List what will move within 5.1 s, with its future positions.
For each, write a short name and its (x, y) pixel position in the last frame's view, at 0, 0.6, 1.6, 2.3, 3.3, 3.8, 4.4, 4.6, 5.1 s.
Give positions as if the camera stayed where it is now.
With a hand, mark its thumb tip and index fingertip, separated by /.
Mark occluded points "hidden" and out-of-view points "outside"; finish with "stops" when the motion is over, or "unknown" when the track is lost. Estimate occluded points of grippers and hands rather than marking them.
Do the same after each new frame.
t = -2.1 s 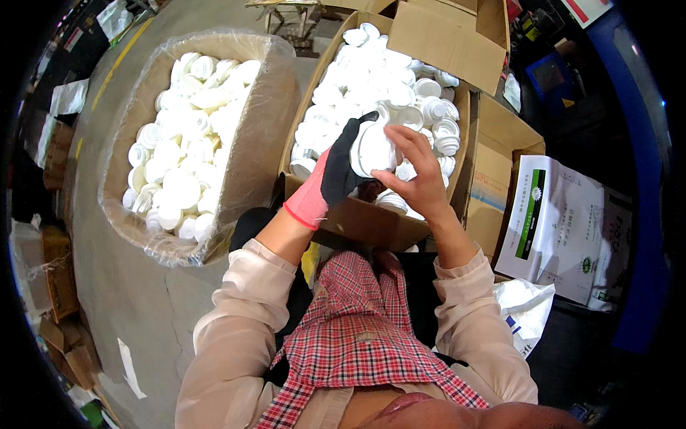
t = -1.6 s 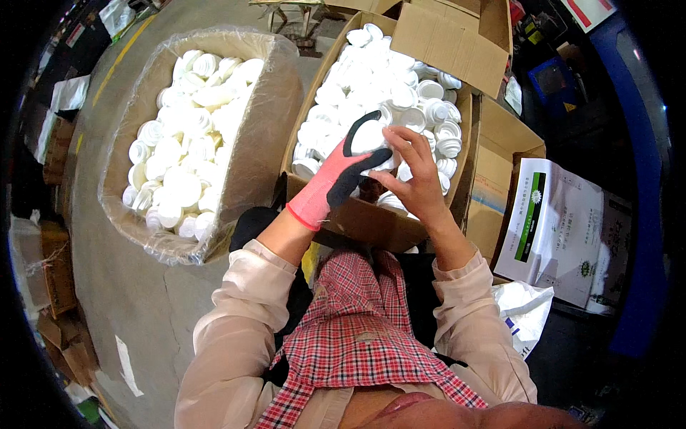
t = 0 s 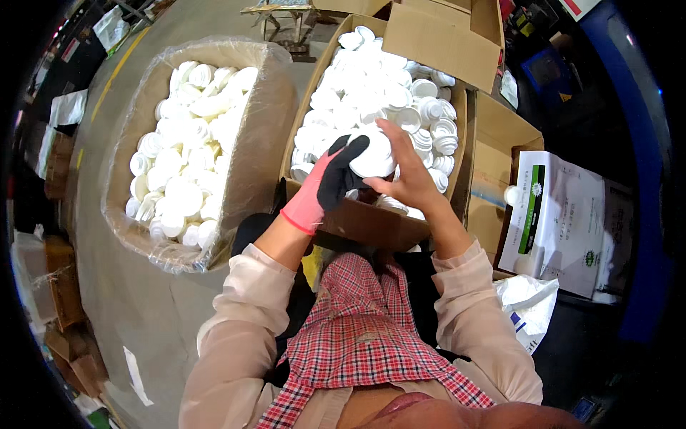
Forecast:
white plastic cap assembly: (371, 153) (287, 108) hidden hidden hidden hidden hidden hidden hidden
white round plastic lid: (511, 195) (511, 195) (511, 195) (510, 180) (358, 146) (322, 135) (342, 134) (339, 135) (347, 140)
white round plastic lid: hidden hidden hidden (494, 192) (360, 149) hidden hidden hidden hidden
brown cloth: (370, 194) (370, 194) (370, 194) (370, 194) (370, 194) (370, 194) (373, 165) (371, 157) (384, 151)
white plastic sprue: hidden hidden hidden (495, 204) (385, 162) (479, 246) hidden hidden hidden
left hand: (355, 139)/(370, 136) (266, 127)/(293, 111) (345, 140)/(351, 138) (371, 142)/(364, 144) (358, 137)/(365, 120) (304, 114)/(333, 110) (313, 114)/(342, 108) (324, 117)/(340, 110) (332, 117)/(360, 114)
right hand: (364, 183)/(384, 122) (371, 166)/(399, 112) (457, 243)/(457, 245) (499, 187)/(497, 185) (386, 163)/(402, 146) (495, 245)/(497, 236) (376, 176)/(393, 158) (370, 165)/(380, 153) (390, 172)/(382, 156)

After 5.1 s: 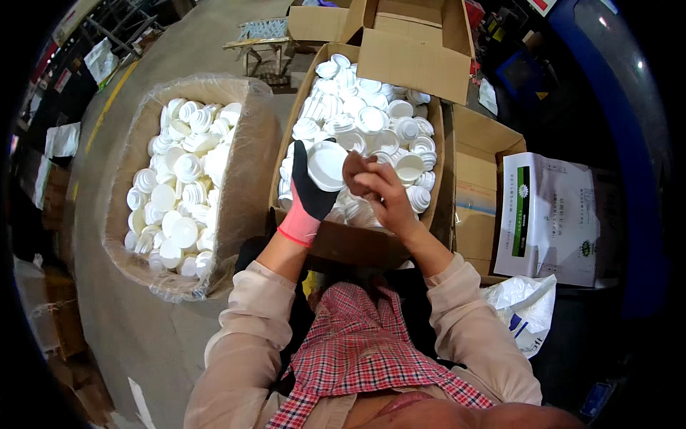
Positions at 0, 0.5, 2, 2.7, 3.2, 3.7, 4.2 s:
white round plastic lid: (327, 166) (352, 187) hidden (312, 160) (321, 170) (337, 166) (328, 167)
white ribbed plastic spout: hidden hidden hidden (400, 170) (392, 144) (357, 168) (351, 168)
brown cloth: (357, 174) (371, 186) (348, 198) (347, 170) stops
left hand: (311, 147)/(337, 141) (341, 168)/(356, 164) (336, 176)/(347, 171) (292, 150)/(320, 139) (284, 148)/(333, 139) (339, 165)/(349, 142) (329, 162)/(341, 140)
right hand: (370, 192)/(359, 178) (376, 179)/(370, 166) (349, 180)/(346, 168) (397, 178)/(401, 153) (392, 174)/(405, 125) (353, 194)/(363, 149) (346, 193)/(363, 150)

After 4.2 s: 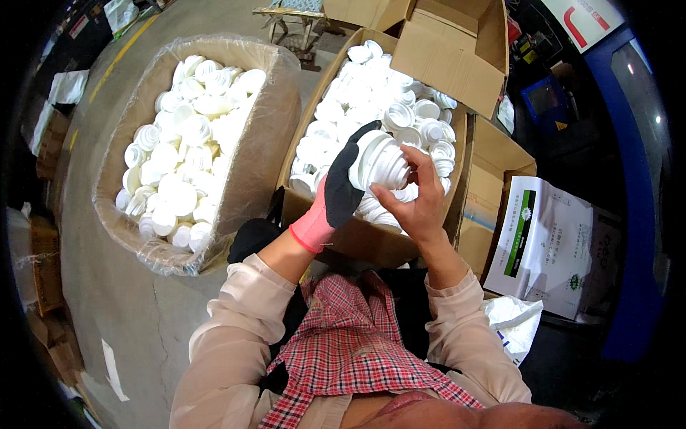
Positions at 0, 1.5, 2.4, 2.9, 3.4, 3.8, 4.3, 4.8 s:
white round plastic lid: (366, 159) (395, 164) hidden hidden hidden hidden hidden hidden
white round plastic lid: hidden (331, 183) (329, 185) (340, 158) (362, 156) (373, 164) (363, 163) (365, 163)
white ribbed plastic spout: (386, 164) (401, 163) hidden hidden hidden hidden hidden hidden
white ribbed plastic spout: hidden hidden hidden (404, 178) (413, 160) (385, 167) (376, 166) (374, 167)
left hand: (363, 153)/(377, 131) (389, 188)/(380, 152) (325, 152)/(316, 145) (310, 130)/(345, 134) (364, 173)/(362, 142) (372, 170)/(378, 140) (369, 171)/(372, 137) (343, 147)/(372, 135)
right hand: (375, 189)/(402, 147) (436, 145)/(407, 148) (340, 176)/(340, 169) (400, 183)/(403, 164) (413, 178)/(424, 156) (381, 196)/(390, 150) (376, 196)/(381, 159) (389, 194)/(376, 166)

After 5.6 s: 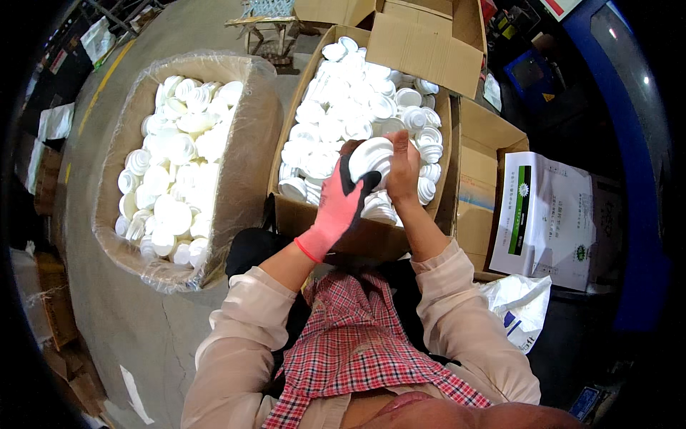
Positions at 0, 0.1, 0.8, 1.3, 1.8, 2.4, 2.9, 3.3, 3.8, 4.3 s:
white round plastic lid: (371, 162) (359, 157) (337, 162) (333, 178) hidden hidden hidden hidden hidden hidden
white ribbed plastic spout: (374, 162) (360, 157) (337, 162) (333, 178) hidden hidden hidden hidden hidden hidden
left hand: (362, 182)/(348, 148) (340, 154)/(352, 147) (323, 151)/(335, 144) (318, 166)/(335, 158) (267, 145)/(286, 137) (377, 168)/(369, 148) (391, 176)/(383, 171) (368, 165)/(361, 157) (356, 157)/(352, 158) (345, 155)/(344, 162)
right hand: (403, 132)/(380, 141) (409, 128)/(375, 130) (346, 200)/(351, 138) (339, 215)/(346, 154) (385, 196)/(376, 186) (470, 259)/(465, 256) (582, 351)/(596, 340) unknown

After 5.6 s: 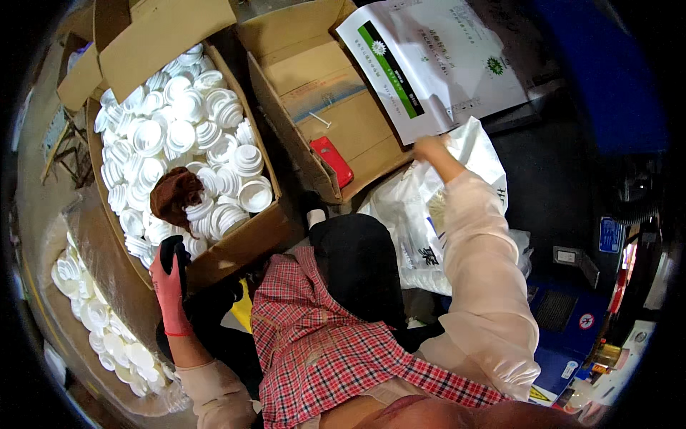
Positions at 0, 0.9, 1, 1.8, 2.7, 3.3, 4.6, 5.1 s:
phone in red flip case: (332, 161) (332, 161) (332, 161) (327, 148) (209, 216) (208, 221) (323, 127) (315, 147)
left hand: (174, 251)/(175, 243) (165, 266)/(165, 258) (165, 267)/(165, 259) (212, 245)/(208, 228) (196, 223)/(210, 223) (193, 239)/(201, 233) (229, 209)/(240, 193) (208, 231)/(205, 220)
right hand: (421, 159)/(422, 155) (343, 152)/(346, 150) (341, 157)/(344, 155) (341, 143)/(342, 142) (228, 230)/(221, 219) (230, 214)/(212, 204) (343, 133)/(341, 124) (365, 162)/(373, 142)

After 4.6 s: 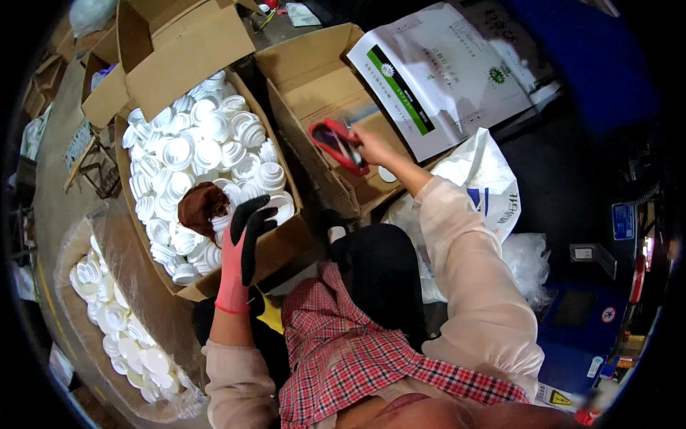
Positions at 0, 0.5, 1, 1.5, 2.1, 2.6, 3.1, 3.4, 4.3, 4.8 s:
phone in red flip case: (339, 147) (333, 167) (333, 167) (333, 167) (333, 167) (333, 167) (333, 167) (333, 167) (333, 167) hidden
white round plastic lid: (387, 173) (384, 175) (354, 138) (310, 198) hidden hidden hidden hidden hidden (227, 227)
white round plastic lid: hidden (354, 148) (356, 140) (307, 188) hidden hidden hidden hidden hidden (242, 198)
left hand: (255, 214)/(265, 201) (234, 237)/(230, 228) (253, 253)/(247, 233) (297, 206)/(308, 183) (263, 177)/(253, 161) (262, 169)/(253, 152) (266, 158)/(255, 141) (266, 157)/(254, 140) (257, 167)/(244, 149) (245, 233)/(219, 193)
right hand: (358, 151)/(355, 143) (382, 181)/(388, 162) (340, 150)/(352, 127) (417, 201)/(433, 117) unknown

